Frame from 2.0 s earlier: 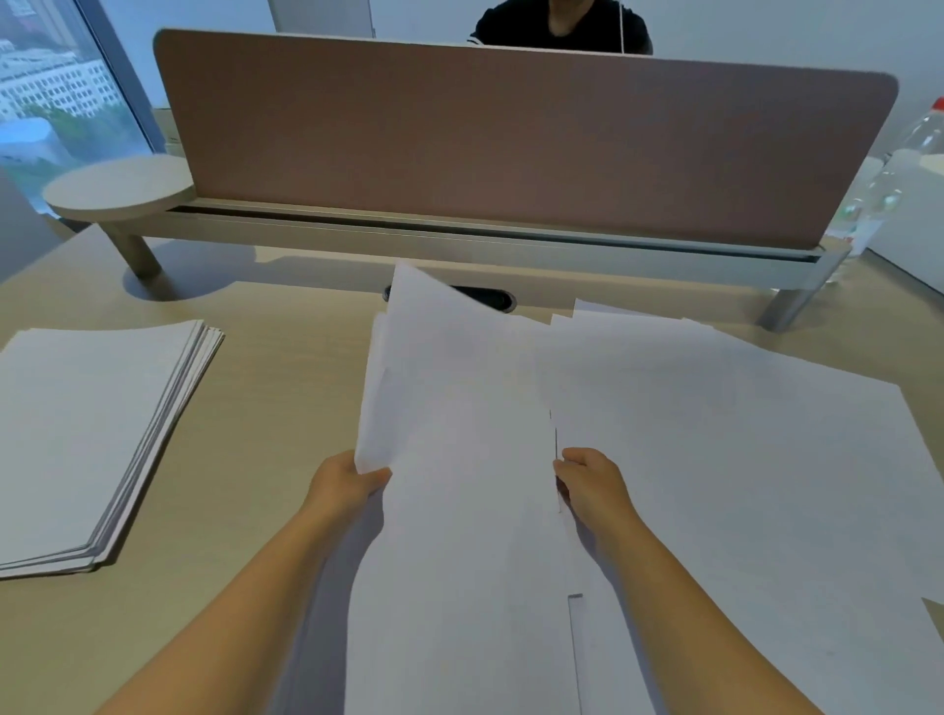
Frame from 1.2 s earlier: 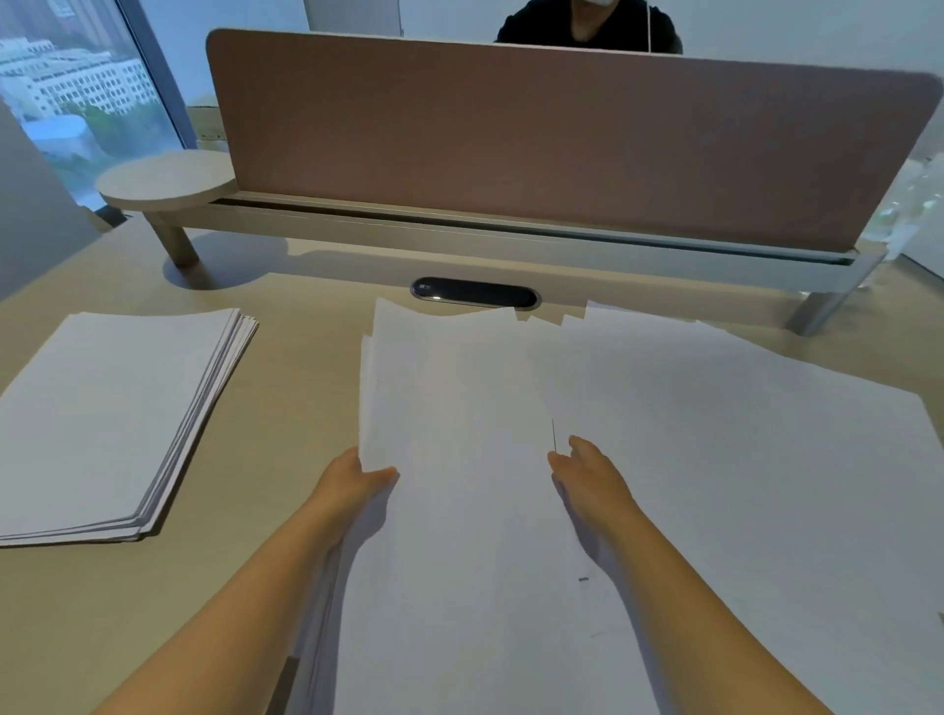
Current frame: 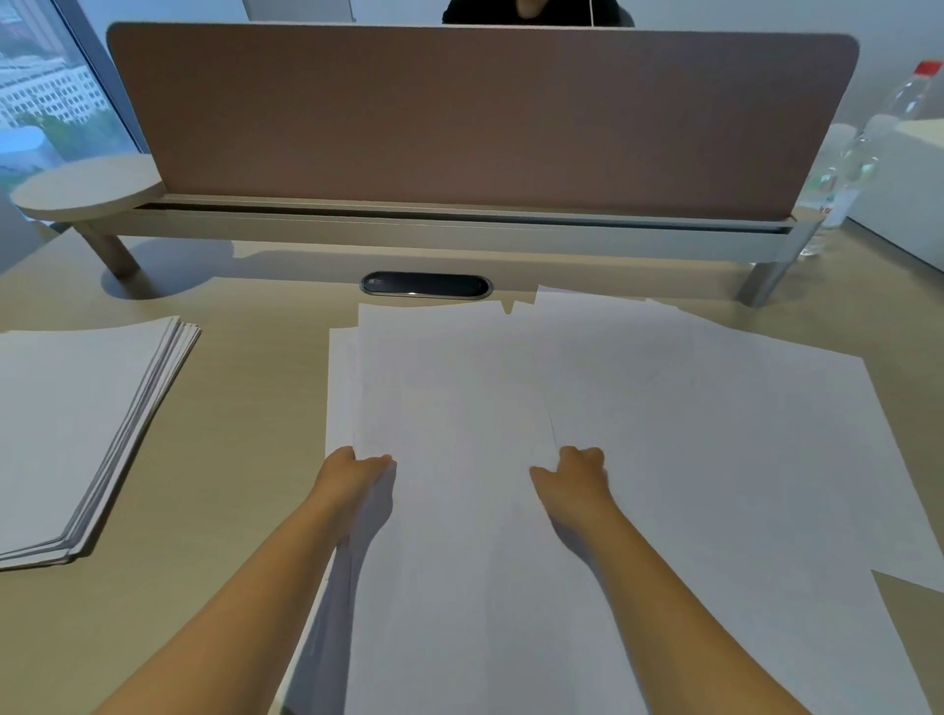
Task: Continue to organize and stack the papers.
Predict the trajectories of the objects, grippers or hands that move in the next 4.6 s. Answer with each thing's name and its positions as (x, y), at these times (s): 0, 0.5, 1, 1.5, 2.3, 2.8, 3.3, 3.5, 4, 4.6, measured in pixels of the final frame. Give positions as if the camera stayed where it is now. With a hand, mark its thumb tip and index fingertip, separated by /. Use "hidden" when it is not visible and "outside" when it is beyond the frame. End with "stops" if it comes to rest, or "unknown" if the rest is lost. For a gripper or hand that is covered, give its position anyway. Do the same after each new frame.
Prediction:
bunch of white paper sheets: (457, 494) (409, 438) (360, 285) (372, 229) (379, 232) (375, 221) (356, 262) (360, 263) (375, 293) (385, 313)
left hand: (387, 459)/(382, 465) (315, 441)/(313, 408) (239, 312)/(247, 271) (261, 241)/(247, 194) (278, 205)/(262, 171) (293, 215)/(281, 174) (284, 235)/(267, 201) (289, 246)/(273, 218) (298, 285)/(292, 264) (303, 331)/(303, 303)
right hand: (538, 463)/(561, 458) (496, 429)/(533, 415) (479, 301)/(473, 270) (473, 237)/(492, 216) (466, 214)/(492, 176) (468, 197)/(481, 173) (488, 45)/(466, 66) (479, 83)/outside (454, 207)/(466, 164) (449, 320)/(454, 295)

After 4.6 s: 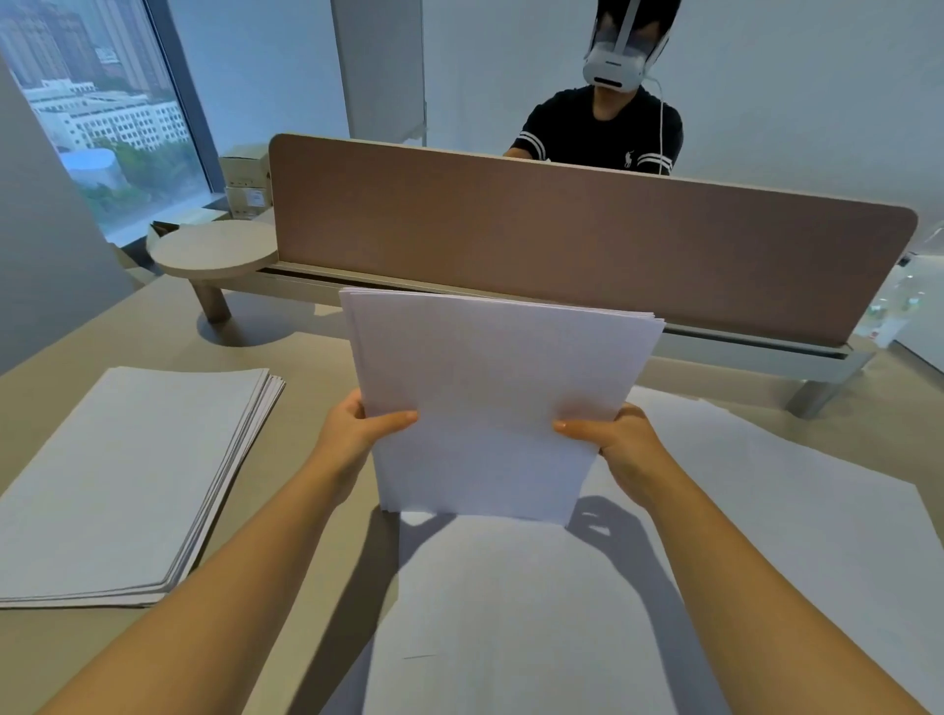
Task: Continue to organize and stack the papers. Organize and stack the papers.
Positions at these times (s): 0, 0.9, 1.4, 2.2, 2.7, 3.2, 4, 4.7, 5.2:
bunch of white paper sheets: (491, 408) (495, 421) (256, 446) (162, 463) stops
bunch of white paper sheets: hidden hidden hidden hidden (477, 576) (537, 630) (534, 581) (534, 562) (545, 564)
left hand: (420, 419)/(413, 387) (421, 476)/(410, 450) (124, 454)/(138, 429) (107, 446)/(121, 432) (375, 495)/(379, 489) (489, 601)/(436, 567) (462, 493)/(414, 457) (482, 480)/(453, 472) (459, 499)/(466, 505)
right hand: (548, 422)/(554, 400) (562, 449)/(559, 426) (338, 440)/(325, 440) (277, 453)/(262, 457) (527, 520)/(523, 513) (652, 643)/(679, 621) (623, 537)/(672, 509) (604, 547)/(627, 517) (635, 530)/(664, 569)

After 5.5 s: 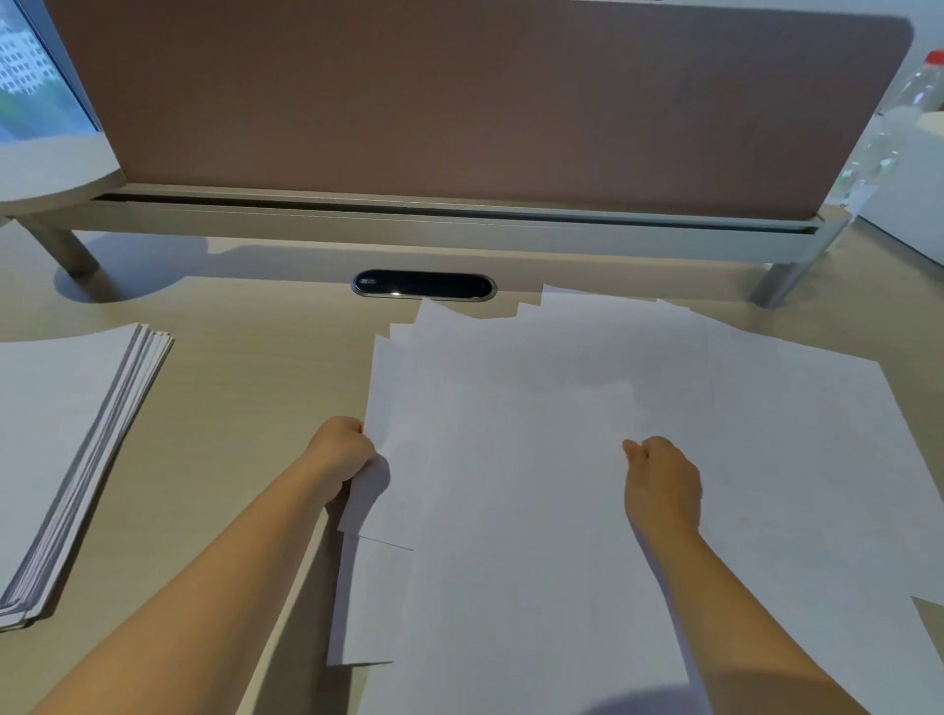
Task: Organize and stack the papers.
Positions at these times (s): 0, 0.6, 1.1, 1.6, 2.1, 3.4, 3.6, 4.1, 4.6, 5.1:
bunch of white paper sheets: (494, 501) (474, 504) (492, 512) (568, 566) (584, 571) (559, 550) (563, 536) (522, 529) (497, 550) (519, 548)
left hand: (355, 454)/(369, 457) (411, 437)/(372, 426) (395, 438)/(372, 456) (481, 467)/(425, 424) (503, 471)/(448, 437) (460, 447)/(451, 456) (478, 441)/(462, 439) (454, 440)/(405, 418) (398, 479)/(379, 493) (367, 487)/(365, 502)
right hand: (636, 433)/(641, 470) (543, 457)/(577, 437) (575, 450)/(576, 443) (690, 534)/(754, 513) (748, 540)/(804, 540) (704, 505)/(705, 515) (688, 480)/(676, 496) (615, 457)/(621, 442) (590, 498)/(593, 490) (635, 478)/(630, 464)

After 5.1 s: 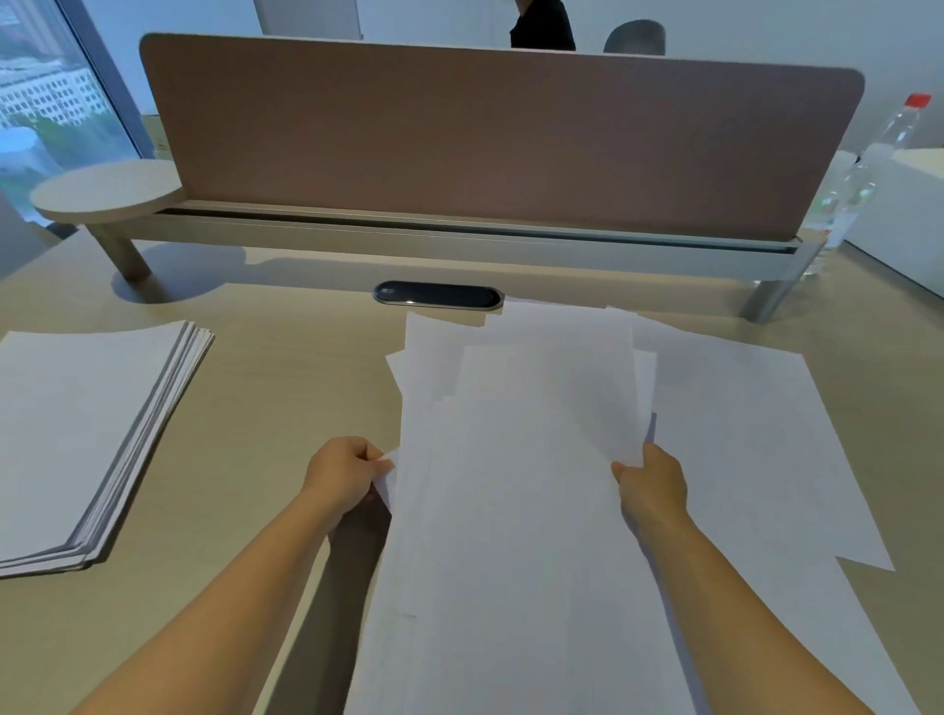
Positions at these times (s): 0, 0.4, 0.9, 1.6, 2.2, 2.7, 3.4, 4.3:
bunch of white paper sheets: (516, 523) (520, 529) (553, 532) (578, 609) (540, 572) (549, 582) (653, 620) (689, 585)
left hand: (381, 465)/(380, 475) (389, 461)/(390, 469) (470, 466)/(469, 465) (531, 535)/(459, 485) (425, 488)/(436, 482) (455, 525)/(435, 519) (548, 533)/(485, 490) (582, 510)/(535, 477)
right hand: (624, 464)/(620, 454) (630, 477)/(627, 466) (634, 477)/(628, 460) (652, 527)/(692, 517) (696, 530)/(716, 520) (621, 563)/(632, 550) (785, 587)/(842, 570) (786, 575)/(782, 567)

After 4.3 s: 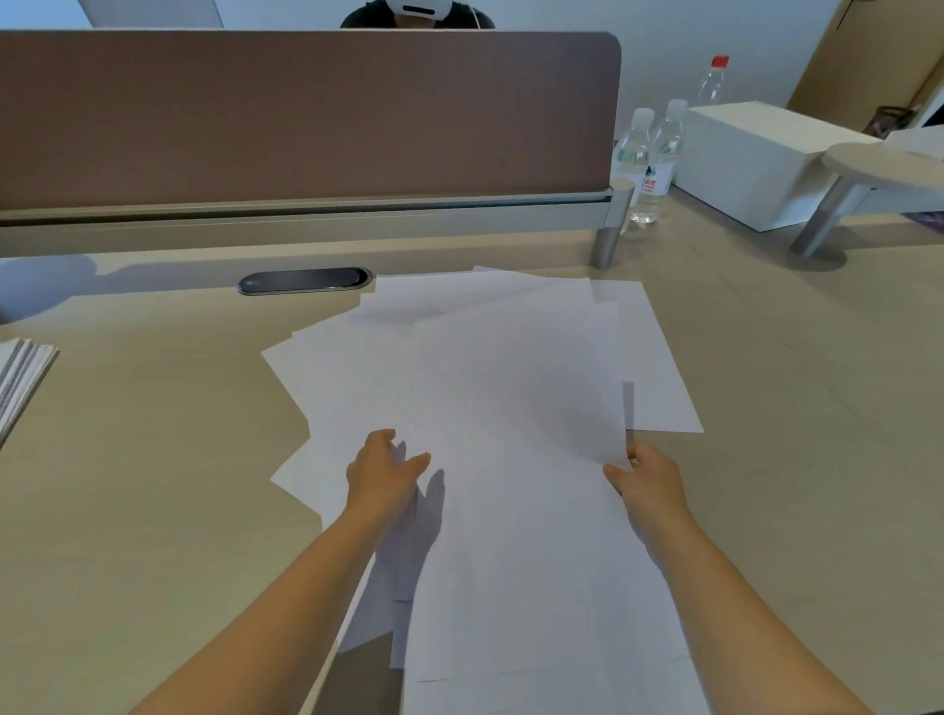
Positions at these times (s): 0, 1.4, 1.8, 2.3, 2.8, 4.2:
bunch of white paper sheets: (524, 494) (427, 446) (390, 446) (334, 434) (271, 324) (198, 216)
left hand: (426, 448)/(390, 429) (319, 405)/(320, 408) (303, 410)/(286, 410) (247, 434)/(232, 439) (150, 336)/(157, 314) (47, 196)/(44, 162)
right hand: (603, 470)/(595, 463) (530, 396)/(521, 395) (443, 401)/(455, 397) (400, 400)/(399, 396) (348, 316)/(343, 299) (299, 196)/(312, 179)

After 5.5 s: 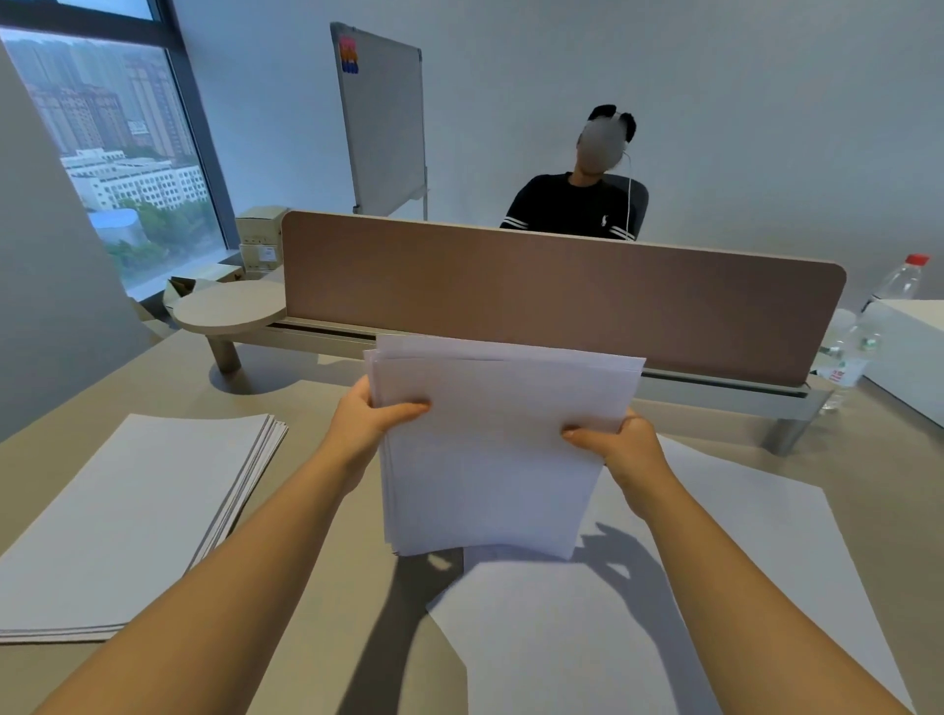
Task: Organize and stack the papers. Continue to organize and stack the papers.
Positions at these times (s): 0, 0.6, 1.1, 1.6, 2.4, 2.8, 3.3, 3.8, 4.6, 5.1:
bunch of white paper sheets: (496, 447) (506, 416) (506, 429) (502, 453) (178, 500) (156, 516) stops
bunch of white paper sheets: (575, 627) (575, 627) (575, 627) (575, 627) (575, 627) (575, 627) (575, 627) (613, 666) (602, 677) (594, 666)
left hand: (427, 400)/(415, 369) (437, 426)/(438, 410) (452, 430)/(442, 402) (439, 483)/(428, 458) (55, 494)/(90, 484) (84, 499)/(92, 482) (346, 512)/(356, 508) (496, 590)/(454, 558) (466, 611)/(460, 618) (450, 567)/(444, 586)
right hand: (560, 431)/(567, 406) (557, 429)/(565, 413) (561, 426)/(568, 408) (566, 479)/(565, 453) (263, 487)/(254, 484) (255, 498)/(237, 502) (470, 530)/(455, 548) (691, 654)/(720, 632) (698, 608)/(692, 630) (694, 617)/(693, 627)

